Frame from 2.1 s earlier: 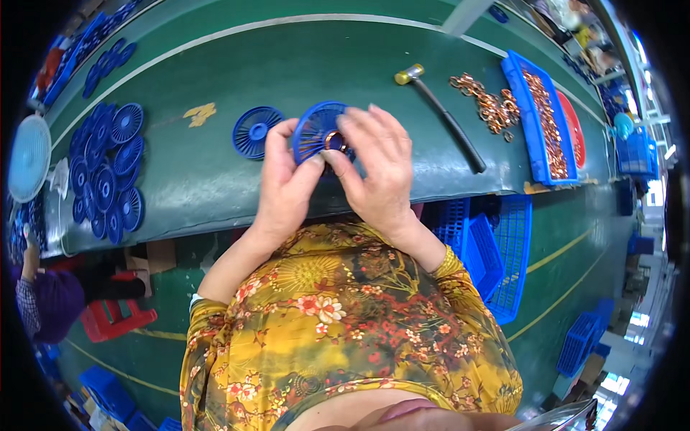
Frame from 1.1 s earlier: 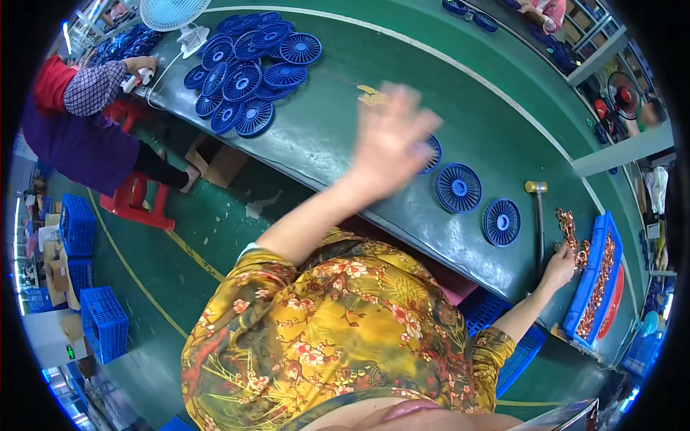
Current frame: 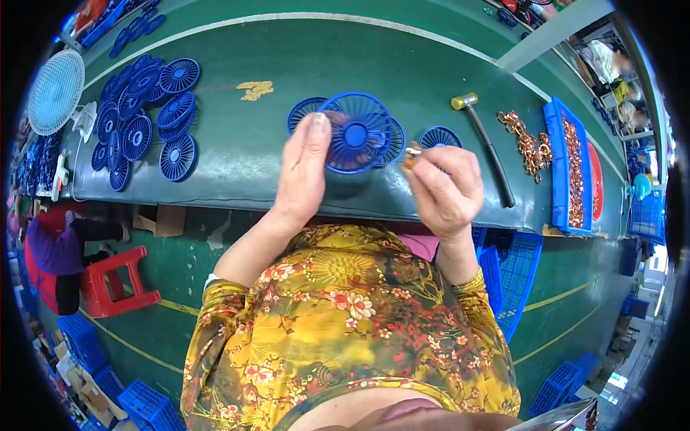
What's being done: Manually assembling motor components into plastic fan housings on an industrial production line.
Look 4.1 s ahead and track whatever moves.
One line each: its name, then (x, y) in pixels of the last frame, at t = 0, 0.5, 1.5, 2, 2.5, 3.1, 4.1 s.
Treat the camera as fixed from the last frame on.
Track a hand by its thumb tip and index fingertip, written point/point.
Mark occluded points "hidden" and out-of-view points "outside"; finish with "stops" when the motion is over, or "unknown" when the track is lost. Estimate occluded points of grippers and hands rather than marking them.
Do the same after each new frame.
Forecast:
blue round fan grille: (355, 133) (377, 137) (401, 198) (406, 184) (396, 182) (382, 164) (393, 183)
copper ring: (413, 154) (378, 145) (392, 176) (399, 190) (389, 191) (384, 168) (391, 193)
left hand: (315, 119)/(335, 119) (361, 153)/(357, 129) (390, 181)/(397, 164) (393, 188)/(390, 157) (382, 186)/(377, 152) (371, 157)/(370, 142) (384, 185)/(378, 159)
right hand: (406, 167)/(416, 163) (377, 156)/(386, 143) (385, 212)/(388, 190) (404, 194)/(415, 145) (395, 182)/(397, 157) (380, 182)/(390, 174) (395, 181)/(406, 163)

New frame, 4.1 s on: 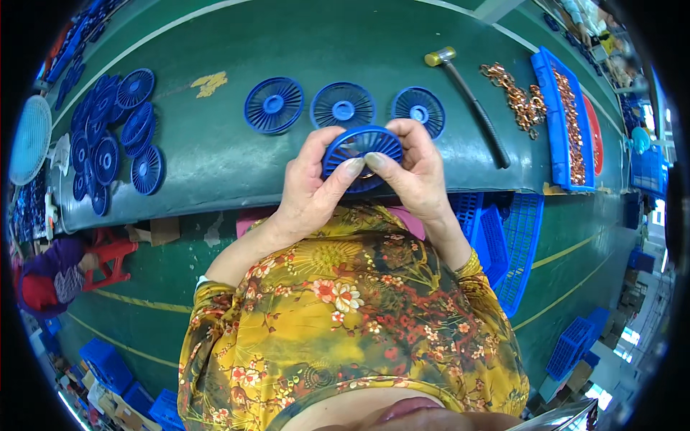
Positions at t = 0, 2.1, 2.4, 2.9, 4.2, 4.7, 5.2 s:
blue round fan grille: (363, 159) (227, 112) stops
blue round fan grille: (147, 169) (336, 116) (334, 120) (330, 120) (263, 118) (213, 123) (213, 123)
copper ring: hidden (345, 119) (338, 123) (350, 119) (269, 122) hidden hidden
left hand: (355, 162)/(346, 133) (316, 112)/(321, 105) (321, 122)/(316, 106) (312, 110)/(317, 93) (270, 133)/(250, 102) (189, 112)/(159, 107) (148, 123)/(108, 121)
right hand: (368, 156)/(379, 133) (348, 135)/(353, 128) (346, 136)/(348, 128) (348, 136)/(352, 129) (428, 84)/(438, 66) (503, 82)/(506, 91) (472, 84)/(476, 82)

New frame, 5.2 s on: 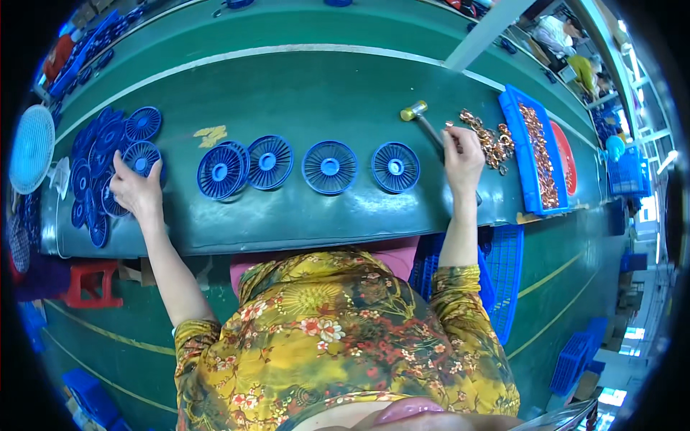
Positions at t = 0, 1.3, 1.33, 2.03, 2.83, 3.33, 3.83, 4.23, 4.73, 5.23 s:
blue round fan grille: (140, 162) (333, 173) (333, 173) (343, 194) (427, 176) (428, 167) stops
blue round fan grille: (161, 181) (161, 181) (161, 181) (161, 181) (161, 181) (161, 181) (178, 145) (327, 172) (339, 167) (298, 180)
copper ring: (448, 125) (333, 180) (334, 180) hidden hidden hidden hidden hidden hidden hidden
copper ring: hidden hidden hidden hidden hidden hidden (411, 158) (347, 186) (346, 171) (298, 184)
left hand: (153, 161)/(116, 151) (323, 186)/(312, 168) (323, 186)/(313, 167) (336, 199)/(333, 164) (425, 204)/(438, 186) (239, 141)/(221, 119) (178, 151)/(170, 147) (303, 162)/(306, 149) (330, 187)/(322, 160) (281, 180)/(269, 154)
right hand: (447, 134)/(451, 132) (336, 184)/(341, 180) (337, 184)/(342, 180) (344, 202)/(341, 183) (487, 157)/(492, 162) (481, 162)/(485, 162) (401, 169)/(412, 165) (337, 202)/(353, 195) (336, 175)/(352, 162) (378, 175)/(378, 151)

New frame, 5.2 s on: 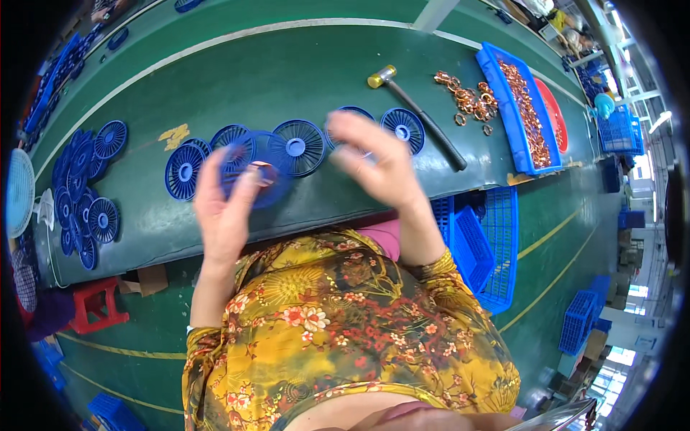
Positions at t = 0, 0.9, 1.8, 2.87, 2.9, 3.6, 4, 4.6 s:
blue round fan grille: (257, 170) (158, 170) stops
blue round fan grille: (103, 220) (106, 216) (291, 157) (290, 165) (291, 167) (161, 167) (141, 179) (142, 180)
copper ring: hidden hidden (309, 153) (301, 163) (299, 165) (169, 168) hidden hidden
left hand: (242, 172)/(227, 147) (118, 205)/(94, 217) (261, 150)/(278, 134) (275, 156)/(283, 137) (275, 159)/(285, 139) (173, 166)/(147, 149) (148, 180)/(136, 169) (302, 143)/(292, 106)
right hand: (347, 150)/(343, 125) (460, 114)/(464, 119) (304, 168)/(314, 164) (297, 175)/(305, 149) (297, 179)/(303, 152) (404, 337)/(396, 337) (391, 221)/(387, 213) (434, 134)/(443, 126)

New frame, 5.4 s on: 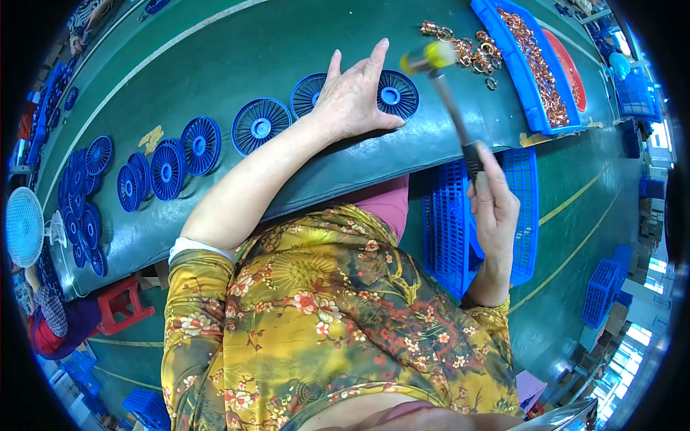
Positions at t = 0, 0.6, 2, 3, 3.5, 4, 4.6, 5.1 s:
blue round fan grille: (199, 145) (199, 145) (199, 145) (242, 140) (243, 117) (245, 55) stops
blue round fan grille: (261, 128) (261, 128) (278, 123) (299, 38) stops
blue round fan grille: (316, 98) (328, 102) (328, 89) stops
blue round fan grille: (174, 162) (174, 162) (174, 162) (174, 162) (174, 162) (174, 162) (174, 162) (216, 167)
blue round fan grille: (166, 172) (166, 172) (166, 172) (166, 172) (167, 179) (249, 152) (259, 104) (259, 104)
yellow-headed mallet: (455, 116) (423, 136) (347, 125) (310, 125) (299, 159) (314, 163) (298, 203) (278, 162)
left hand: (398, 122)/(381, 40) (341, 132)/(331, 52) (296, 151)/(248, 68) (263, 162)/(207, 88) (199, 196)/(151, 146) (278, 176)/(214, 112) (205, 186)/(143, 149) (238, 185)/(176, 135)
right hand: (475, 178)/(477, 147) (458, 190)/(454, 161) (388, 170)/(375, 141) (352, 168)/(332, 140) (346, 176)/(329, 153) (367, 186)/(347, 161) (350, 204)/(328, 186) (331, 180)/(310, 157)

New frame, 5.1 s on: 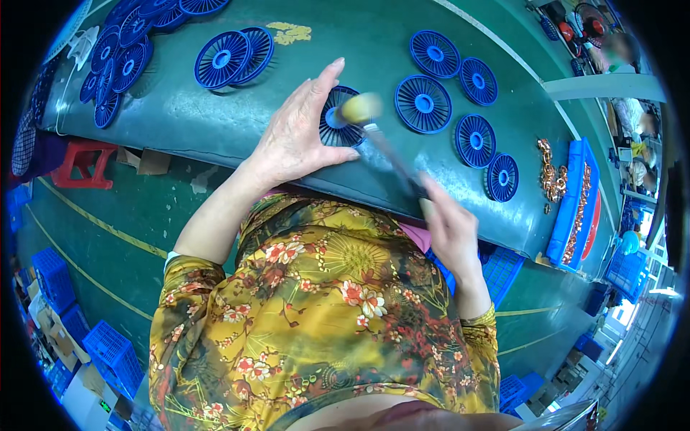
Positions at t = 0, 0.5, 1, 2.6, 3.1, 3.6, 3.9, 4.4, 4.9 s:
blue round fan grille: (434, 53) (434, 53) (434, 53) (434, 53) (434, 53) outside outside stops
blue round fan grille: (478, 81) (478, 81) (478, 81) (478, 81) (478, 81) (502, 1) outside stops
blue round fan grille: (475, 140) (475, 140) (475, 140) (475, 140) (472, 138) (480, 9) outside stops
blue round fan grille: (341, 116) (389, 31) (389, 31) (389, 31) (389, 31) outside outside stops
blue round fan grille: (424, 103) (424, 103) (424, 103) (424, 103) (424, 103) outside outside stops
blue round fan grille: (502, 178) (502, 178) (502, 178) (502, 178) (502, 172) (522, 34) (503, 16) stops
blue round fan grille: (251, 54) (251, 54) (251, 54) (287, 96) (366, 127) hidden hidden hidden hidden
blue round fan grille: (221, 59) (225, 59) (308, 105) (363, 75) (360, 72) hidden hidden hidden hidden
yellow-headed mallet: (392, 156) (384, 161) (425, 118) (404, 90) (466, 164) (471, 6) (459, 14) (458, 64) (463, 61)
bunch of blue fan grilles: (165, 13) (165, 13) (165, 13) (165, 13) (165, 13) (165, 13) (165, 13) (159, 13) (223, 3)
left hand: (350, 150)/(340, 59) (288, 96)/(231, 35) (322, 136)/(306, 55) (305, 126)/(272, 39) (355, 164)/(391, 116) outside outside outside outside
right hand: (433, 206)/(433, 178) (419, 204)/(413, 179) (450, 179)/(453, 152) (428, 153)/(429, 124) (465, 198)/(485, 199) (478, 31)/(493, 34) (468, 35)/(485, 42) (469, 84)/(483, 90) (472, 80)/(485, 88)

